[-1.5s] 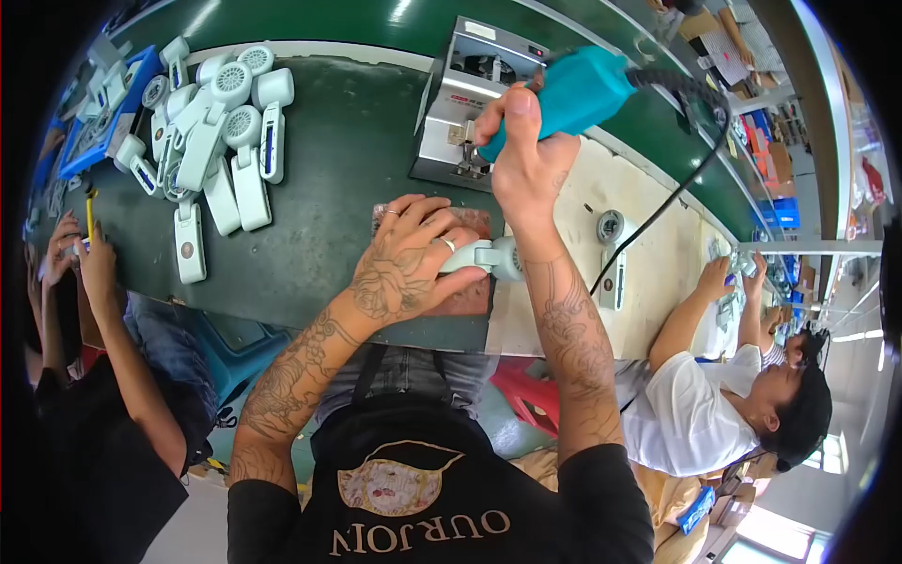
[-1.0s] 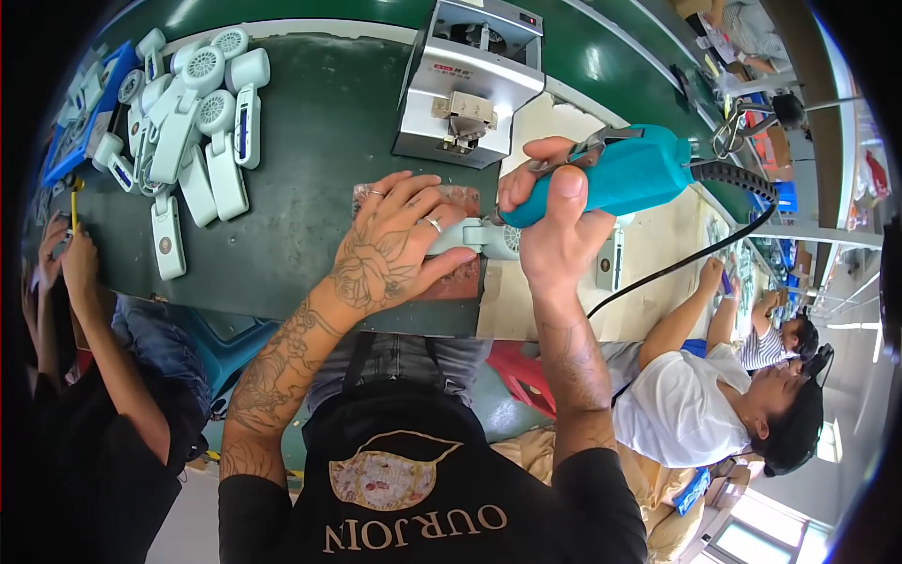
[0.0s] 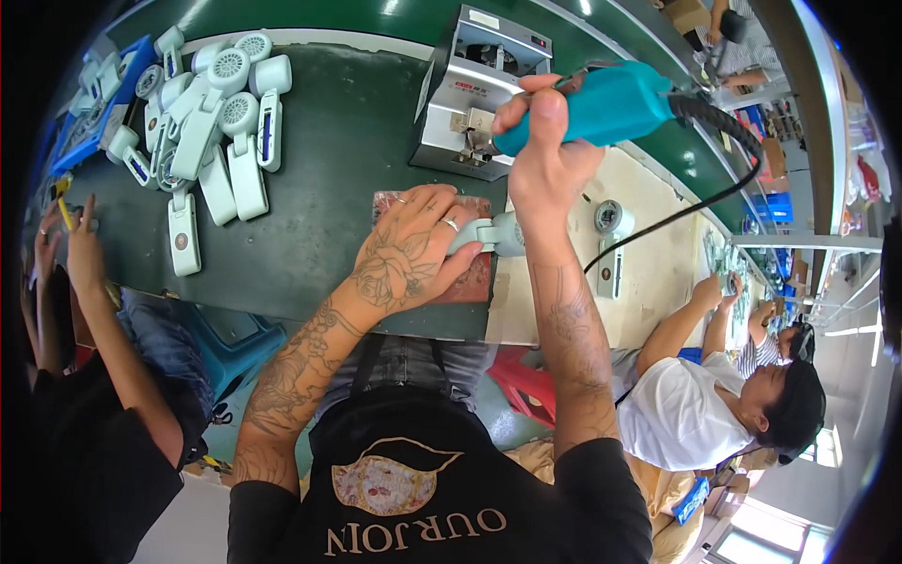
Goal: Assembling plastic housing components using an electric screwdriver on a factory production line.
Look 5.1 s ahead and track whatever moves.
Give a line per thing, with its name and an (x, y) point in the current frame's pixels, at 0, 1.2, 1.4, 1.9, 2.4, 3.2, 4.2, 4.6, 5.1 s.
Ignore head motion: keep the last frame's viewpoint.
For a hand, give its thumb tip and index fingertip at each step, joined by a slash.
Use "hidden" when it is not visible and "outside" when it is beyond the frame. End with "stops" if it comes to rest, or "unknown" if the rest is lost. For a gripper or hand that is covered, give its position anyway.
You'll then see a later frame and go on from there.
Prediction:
teal electric screwdriver: (589, 111) (602, 215) (603, 206) (634, 322) (628, 349) (642, 371) (583, 100) (576, 121) (598, 181)
mint handheld fan: (476, 234) (470, 237) (470, 233) (445, 240) hidden hidden (131, 161) stops
mint handheld fan: (610, 250) (610, 250) (610, 250) (610, 250) (610, 250) (609, 244) (479, 241) (480, 237) (486, 238)
left hand: (474, 247)/(468, 213) (474, 249)/(469, 221) (473, 243)/(477, 210) (404, 269)/(402, 237) (202, 117)/(188, 93) (567, 265)/(584, 241) (483, 263)/(481, 217) (480, 256)/(476, 209) (483, 259)/(480, 216)
right hand: (547, 90)/(527, 84) (571, 210)/(542, 204) (560, 207)/(539, 203) (666, 337)/(609, 289) (622, 375)/(583, 315) (625, 385)/(601, 333) (540, 80)/(522, 79) (539, 105)/(516, 108) (559, 166)/(536, 162)

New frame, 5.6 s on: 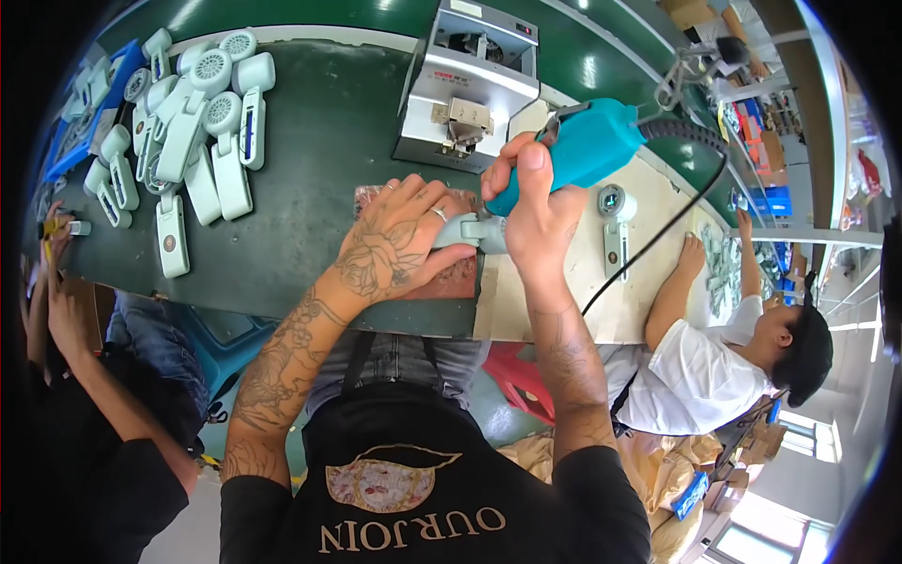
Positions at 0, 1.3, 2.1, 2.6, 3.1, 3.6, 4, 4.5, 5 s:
teal electric screwdriver: (571, 155) (585, 204) (622, 341) (618, 346) (634, 393) (609, 338) (587, 277) (578, 92) (556, 110)
mint handheld fan: (464, 230) (471, 230) (332, 210) hidden hidden hidden hidden hidden hidden
mint handheld fan: (616, 233) (616, 233) (616, 233) (616, 233) (622, 229) (531, 245) (472, 248) (459, 240) (460, 231)
left hand: (468, 253)/(455, 205) (460, 238)/(468, 210) (320, 240)/(303, 210) (357, 135)/(342, 95) (622, 280)/(622, 248) (482, 245)/(486, 217) (460, 254)/(457, 229) (468, 256)/(466, 216) (467, 248)/(459, 205)
right hand: (536, 141)/(514, 154) (552, 198)/(524, 190) (648, 357)/(594, 308) (605, 368)/(571, 307) (612, 409)/(591, 352) (582, 357)/(554, 298) (573, 293)/(539, 241) (545, 74)/(515, 67) (521, 98)/(496, 100)

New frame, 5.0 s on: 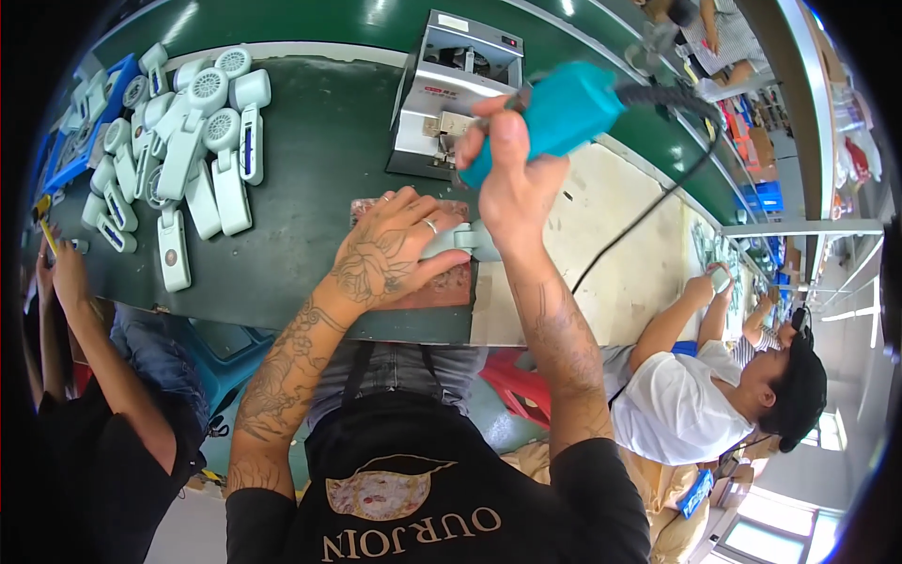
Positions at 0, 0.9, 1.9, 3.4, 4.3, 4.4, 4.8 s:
teal electric screwdriver: (547, 121) (567, 172) (605, 183) (649, 322) (638, 381) (639, 381) (618, 341)
mint handheld fan: (458, 240) (462, 240) (469, 238) (162, 135) hidden hidden hidden
mint handheld fan: hidden hidden hidden (610, 246) (603, 228) (604, 234) (514, 256)
left hand: (464, 257)/(456, 215) (467, 257)/(458, 217) (455, 244)/(464, 213) (168, 172)/(152, 150) (606, 274)/(603, 250) (606, 271)/(604, 250) (480, 272)/(496, 242)
right hand: (513, 111)/(490, 113) (532, 164)/(509, 174) (570, 167)/(538, 151) (679, 344)/(628, 291) (624, 398)/(594, 343) (625, 397)/(596, 343) (602, 351)/(574, 311)

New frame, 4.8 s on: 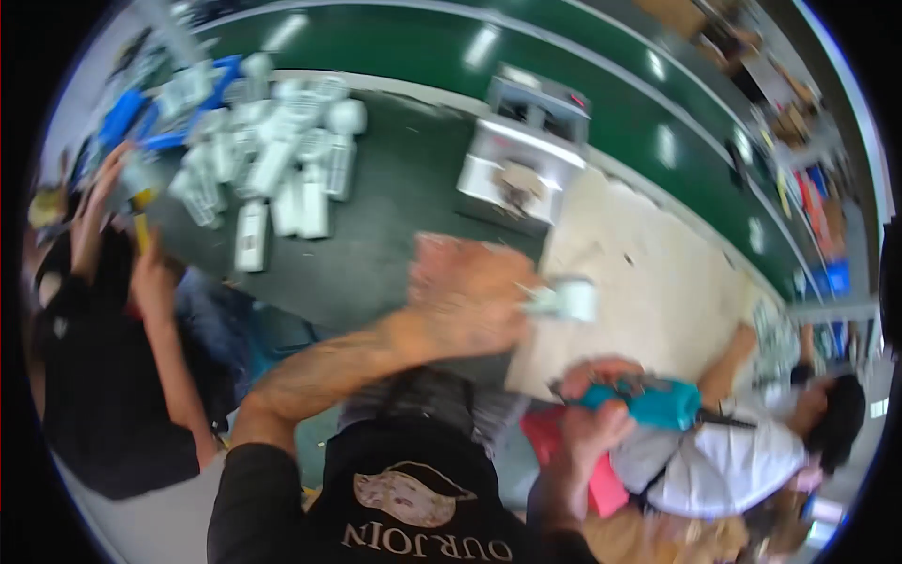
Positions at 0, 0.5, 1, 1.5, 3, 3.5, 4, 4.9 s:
teal electric screwdriver: (637, 400) (651, 320) (593, 141) (575, 154) (590, 166) (625, 224) (622, 259) (643, 272)
mint handheld fan: (543, 300) (510, 296) (501, 279) (501, 278) (503, 279) (511, 280) (511, 279) (516, 298)
left hand: (519, 316)/(538, 290) (500, 307)/(505, 284) (510, 299)/(512, 260) (508, 297)/(510, 256) (498, 284)/(507, 259) (496, 284)/(506, 259) (499, 284)/(508, 260) (499, 305)/(511, 278)
right hand: (616, 406)/(602, 365) (666, 336)/(613, 272) (558, 124)/(543, 130) (532, 142)/(522, 150) (547, 143)/(541, 144) (588, 200)/(565, 201) (587, 246)/(570, 232) (636, 260)/(602, 244)

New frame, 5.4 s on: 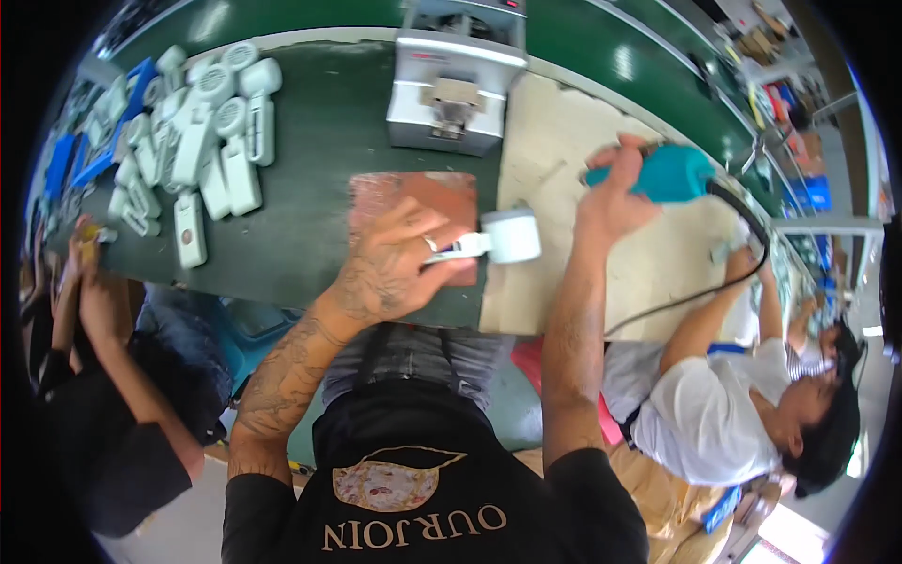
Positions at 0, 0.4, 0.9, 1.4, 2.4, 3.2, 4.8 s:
teal electric screwdriver: (655, 173) (645, 199) (644, 202) (632, 197) (595, 211) (647, 195) (558, 161)
mint handheld fan: (482, 243) (297, 142) (156, 122) (154, 148) (154, 148) (154, 148) hidden
left hand: (466, 266)/(465, 233) (275, 163)/(295, 158) (175, 130)/(146, 123) (344, 149)/(331, 116) (363, 301)/(366, 309) (358, 310)/(360, 312) (417, 305)/(421, 291)
right hand: (635, 145)/(630, 143) (625, 179)/(618, 163) (621, 189)/(613, 163) (608, 185)/(603, 160) (622, 230)/(613, 196) (637, 177)/(634, 156) (531, 161)/(561, 140)

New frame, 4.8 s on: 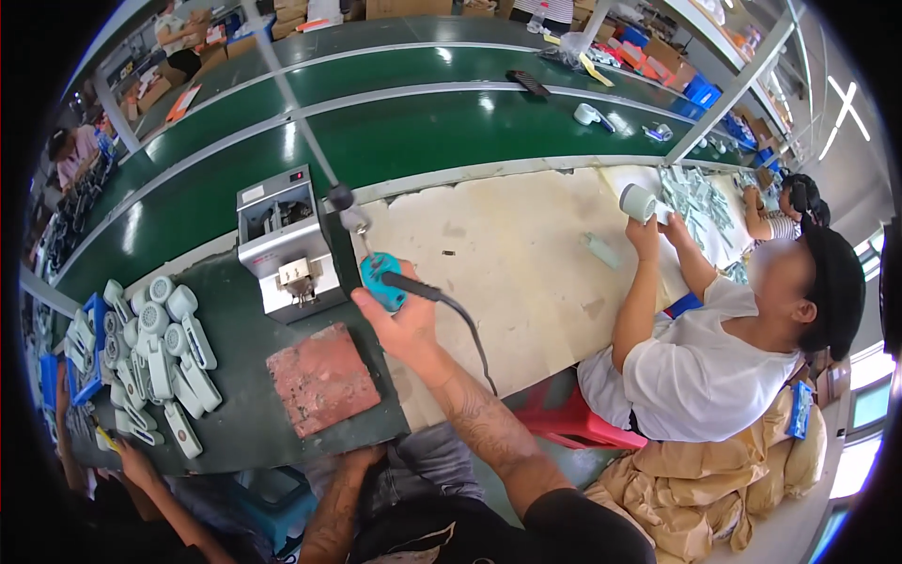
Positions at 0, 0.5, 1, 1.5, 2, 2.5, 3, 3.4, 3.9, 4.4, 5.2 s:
teal electric screwdriver: (382, 281) (398, 300) (410, 276) (476, 330) (537, 392) (503, 387) (351, 261) (295, 237) (339, 269) (343, 273) (297, 238)
mint handheld fan: hidden hidden (506, 265) (506, 265) (506, 265) (405, 338) (361, 356) (352, 352) stops
left hand: (386, 429)/(384, 416) (128, 450)/(110, 439) (327, 443)/(320, 429) (381, 467)/(381, 467) (527, 273)/(494, 262) (394, 356)/(381, 337) (357, 369)/(348, 340) (356, 365)/(343, 332) (354, 364)/(342, 330) (354, 366)/(340, 332) (345, 358)/(339, 330)
right hand: (361, 295)/(376, 262) (369, 307)/(384, 268) (392, 288)/(397, 271) (429, 347)/(439, 317) (494, 403)/(504, 365) (466, 407)/(460, 365) (321, 273)/(320, 245) (263, 251)/(277, 250) (304, 276)/(315, 268) (311, 287)/(326, 292) (265, 249)/(279, 250)

